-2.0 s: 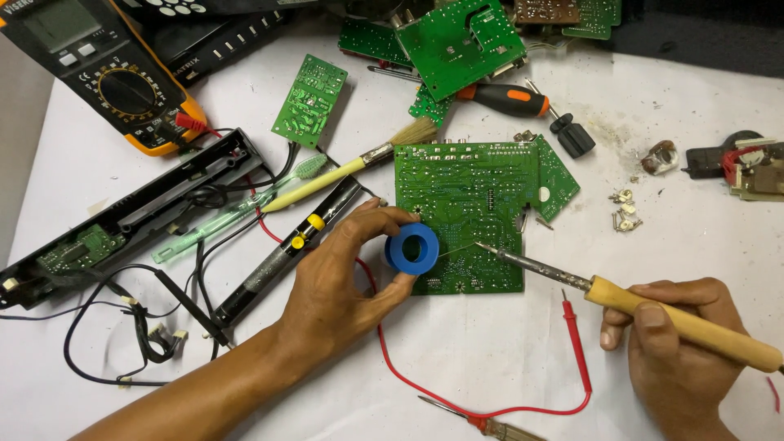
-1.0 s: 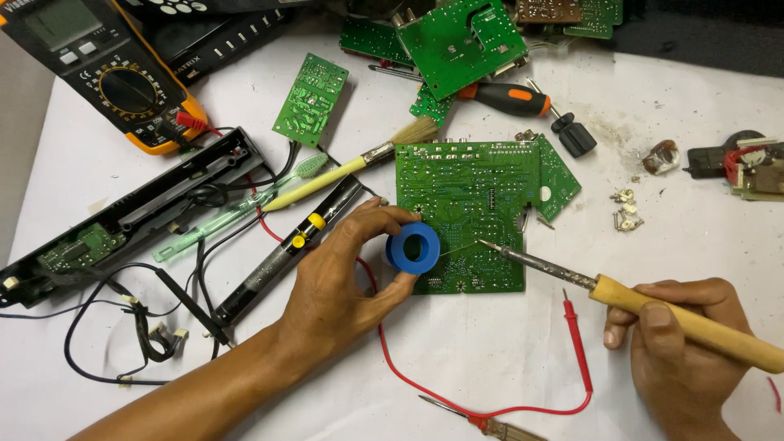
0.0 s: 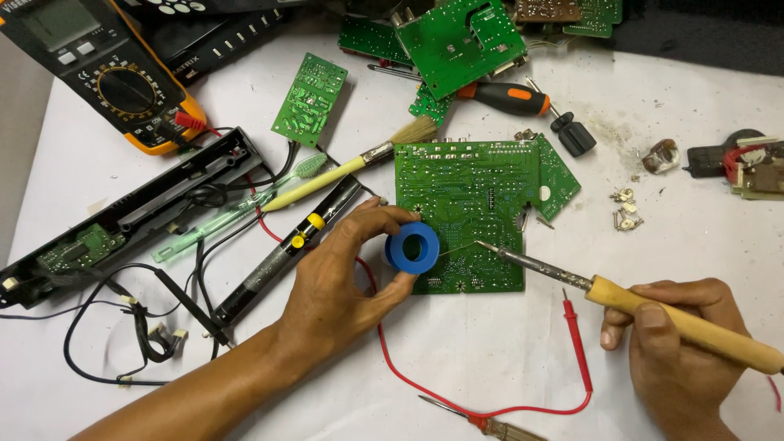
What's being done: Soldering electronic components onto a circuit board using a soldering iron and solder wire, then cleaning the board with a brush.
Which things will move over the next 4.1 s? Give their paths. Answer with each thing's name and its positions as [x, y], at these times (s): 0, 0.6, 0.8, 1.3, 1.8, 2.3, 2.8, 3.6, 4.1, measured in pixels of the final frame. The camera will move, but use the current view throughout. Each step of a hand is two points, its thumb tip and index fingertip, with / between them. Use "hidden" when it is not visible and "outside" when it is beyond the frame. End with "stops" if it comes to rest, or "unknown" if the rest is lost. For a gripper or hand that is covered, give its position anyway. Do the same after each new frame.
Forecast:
wooden-handled soldering iron: [631, 303] [632, 302] [633, 302] [631, 302] [635, 301] [636, 301] [640, 301] [709, 259] [720, 253]
blue solder wire spool: [413, 249] [413, 249] [414, 249] [412, 249] [413, 248] [412, 247] [410, 244] [398, 243] [400, 244]
left hand: [415, 266]/[396, 231] [414, 266]/[397, 231] [416, 267]/[397, 232] [416, 266]/[397, 232] [415, 267]/[396, 232] [415, 267]/[398, 231] [408, 267]/[391, 224] [404, 264]/[374, 222] [408, 267]/[379, 222]
right hand: [650, 298]/[658, 296] [652, 297]/[656, 295] [653, 299]/[657, 296] [651, 298]/[656, 297] [656, 294]/[661, 296] [655, 298]/[659, 293] [663, 296]/[663, 293] [782, 256]/[718, 255] outside/[730, 250]

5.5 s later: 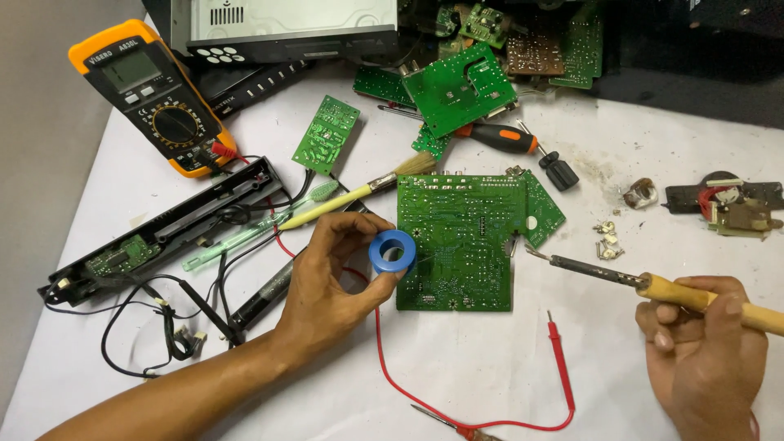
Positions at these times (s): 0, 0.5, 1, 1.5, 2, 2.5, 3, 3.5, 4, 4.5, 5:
wooden-handled soldering iron: [668, 292] [661, 291] [654, 289] [679, 282] [671, 281] [573, 283] [558, 298] [550, 301] [654, 329] [657, 306] [634, 329]
blue solder wire spool: [392, 252] [395, 254] [394, 253] [405, 274] [427, 313] [415, 288] [415, 287] [406, 295] [410, 264] [417, 250] [422, 269]
large notched green circuit board: [457, 243] [457, 243] [457, 243] [457, 243] [457, 243] [457, 243] [455, 249] [447, 251] stops
left hand: [400, 269]/[373, 234] [403, 270]/[387, 229] [402, 273]/[390, 234] [407, 293]/[398, 250] [428, 332]/[429, 295] [412, 309]/[407, 262] [413, 307]/[408, 262] [405, 314]/[398, 266] [409, 283]/[401, 245] [419, 267]/[415, 238] [421, 282]/[416, 259]
right hand: [732, 289]/[685, 290] [710, 294]/[685, 290] [683, 294]/[677, 289] [712, 307]/[683, 275] [663, 323]/[659, 305] [567, 338]/[536, 329] [552, 359]/[528, 343] [542, 364]/[524, 348] [673, 360]/[655, 314] [696, 314]/[674, 302] [654, 330]/[663, 329]

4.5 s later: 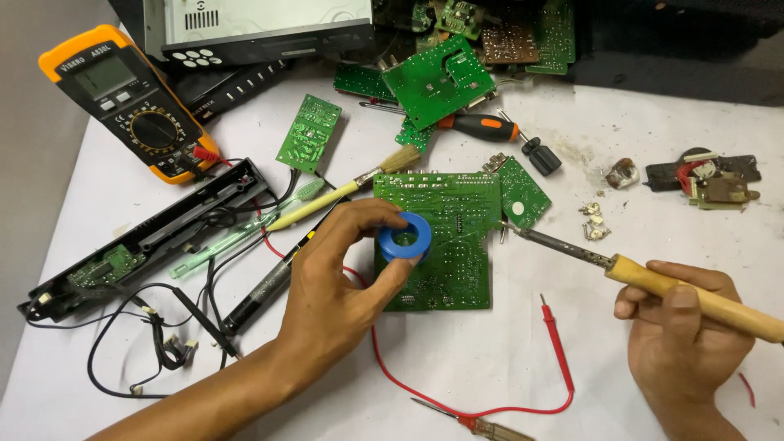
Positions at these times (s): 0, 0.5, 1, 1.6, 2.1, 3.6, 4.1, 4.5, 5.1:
wooden-handled soldering iron: [646, 279] [626, 305] [611, 313] [597, 312] [594, 310] [599, 308] [615, 291] [618, 286] [639, 272]
blue solder wire spool: [405, 236] [411, 256] [409, 255] [409, 257] [410, 255] [408, 254] [397, 243] stops
left hand: [409, 253]/[403, 224] [412, 270]/[405, 247] [409, 268]/[401, 250] [411, 271]/[402, 251] [410, 270]/[402, 251] [409, 269]/[400, 248] [398, 258]/[387, 239] stops
right hand: [683, 283]/[662, 275] [644, 303]/[653, 302] [620, 310]/[635, 308] [608, 313]/[620, 308] [605, 312]/[617, 309] [615, 310]/[625, 307] [640, 290]/[636, 289] [643, 290]/[639, 284] [668, 276]/[659, 272]

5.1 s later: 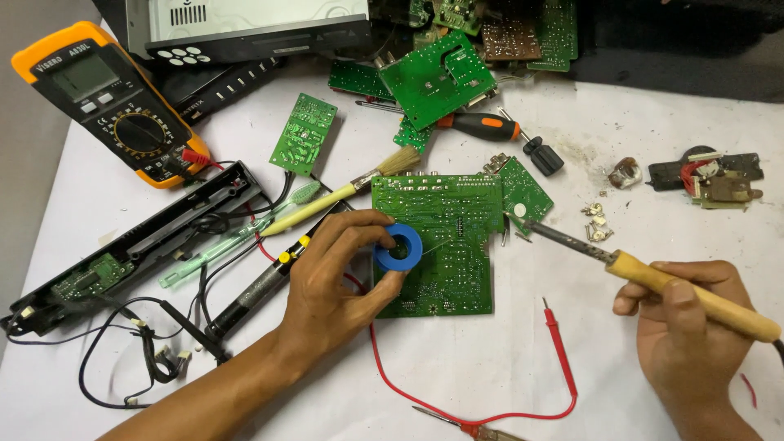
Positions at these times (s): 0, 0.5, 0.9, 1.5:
wooden-handled soldering iron: [643, 274] [664, 266] [652, 263] [633, 256]
right hand: [672, 279]/[663, 275] [698, 269]/[684, 267] [690, 264]/[672, 265] [670, 260]/[656, 257]

